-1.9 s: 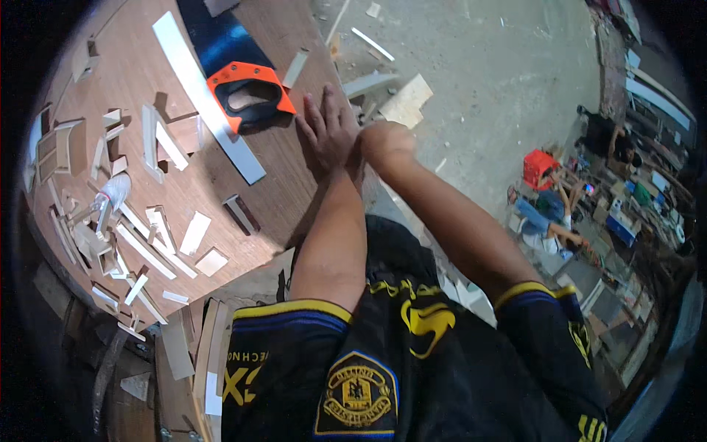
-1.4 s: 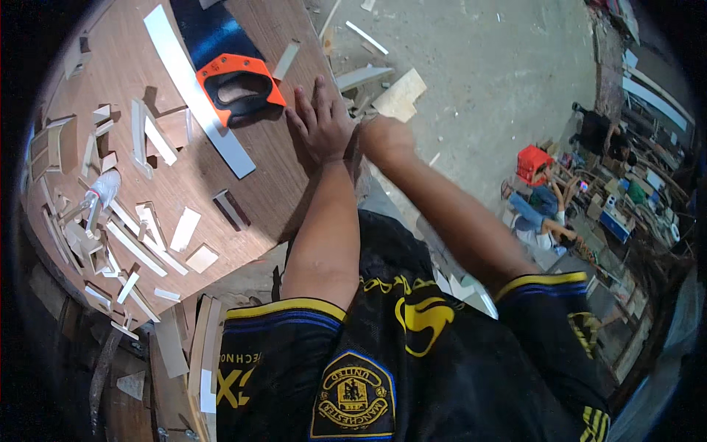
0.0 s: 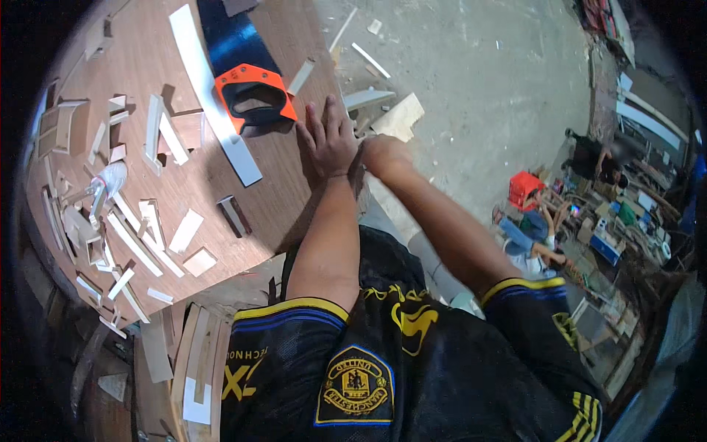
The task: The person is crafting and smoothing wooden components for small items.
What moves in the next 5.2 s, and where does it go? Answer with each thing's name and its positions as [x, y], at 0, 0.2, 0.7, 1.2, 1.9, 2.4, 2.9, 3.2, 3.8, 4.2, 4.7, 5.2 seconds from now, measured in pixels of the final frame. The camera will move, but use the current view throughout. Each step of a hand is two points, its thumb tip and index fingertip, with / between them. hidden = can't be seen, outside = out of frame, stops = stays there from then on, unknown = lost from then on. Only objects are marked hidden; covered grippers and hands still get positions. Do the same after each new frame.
metal hand file with dark handle: [362, 139] [364, 148] [362, 148] [374, 159] [361, 172] [358, 155] hidden hidden hidden [369, 151] [359, 140] [358, 141]
left hand: [345, 124]/[340, 115] [341, 130]/[339, 122] [346, 129]/[336, 120] [336, 130]/[330, 114] [318, 123]/[318, 117] [309, 120]/[299, 111] [321, 124]/[318, 118] [331, 121]/[327, 106] [344, 127]/[338, 115] [341, 125]/[332, 104] [345, 127]/[338, 116] [346, 126]/[342, 119]
right hand: [374, 151]/[378, 152] [376, 157]/[379, 159] [374, 157]/[377, 159] [397, 154]/[391, 166] [372, 193]/[378, 168] [348, 186]/[358, 149] [353, 161]/[355, 159] [351, 163]/[352, 162] [373, 157]/[374, 160] [385, 166]/[385, 166] [369, 164]/[370, 165] [373, 153]/[373, 158]

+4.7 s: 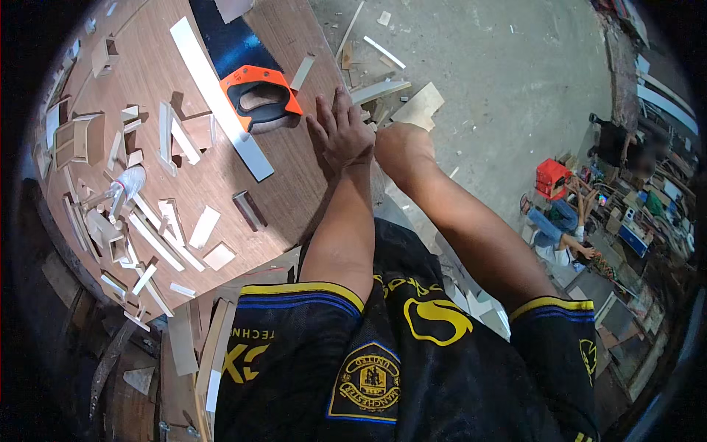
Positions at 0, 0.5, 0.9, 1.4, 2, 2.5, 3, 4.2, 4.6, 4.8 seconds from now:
metal hand file with dark handle: [373, 127] [373, 129] [378, 132] [377, 133] [382, 137] [395, 146] hidden [379, 158] [371, 136] hidden
left hand: [360, 116]/[353, 104] [361, 114]/[356, 107] [364, 115]/[359, 112] [361, 122]/[357, 119] [358, 115]/[351, 106] [354, 113]/[347, 95] [339, 110]/[337, 106] [329, 116]/[328, 110] [342, 114]/[337, 108] [343, 113]/[338, 106]
right hand: [384, 152]/[386, 153] [388, 140]/[389, 146] [388, 146]/[391, 150] [391, 150]/[394, 152] [391, 156]/[393, 156] [413, 166]/[412, 151] [408, 216]/[405, 203] [376, 178]/[379, 149] [375, 148]/[374, 153] [372, 147]/[372, 152]

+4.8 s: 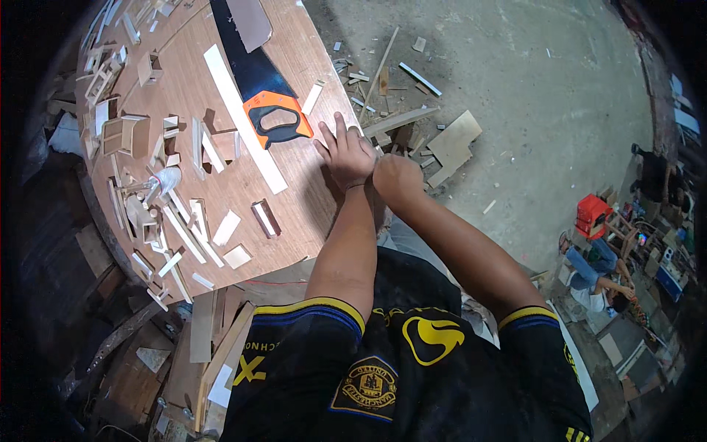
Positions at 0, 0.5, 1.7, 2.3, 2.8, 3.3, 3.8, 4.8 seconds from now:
metal hand file with dark handle: hidden hidden [395, 160] [397, 163] [388, 147] [393, 165] stops
left hand: [359, 138]/[354, 131] [365, 145]/[354, 120] [375, 144]/[375, 141] [378, 143]/[377, 140] [376, 139]/[374, 133] [375, 143]/[373, 139] [373, 142]/[372, 139] [372, 137]/[369, 130]
right hand: [383, 172]/[384, 177] [387, 174]/[390, 179] [402, 181]/[406, 186] [401, 184]/[409, 187] [395, 167]/[401, 173] [404, 178]/[409, 184] [401, 179]/[405, 184] [399, 182]/[405, 182]

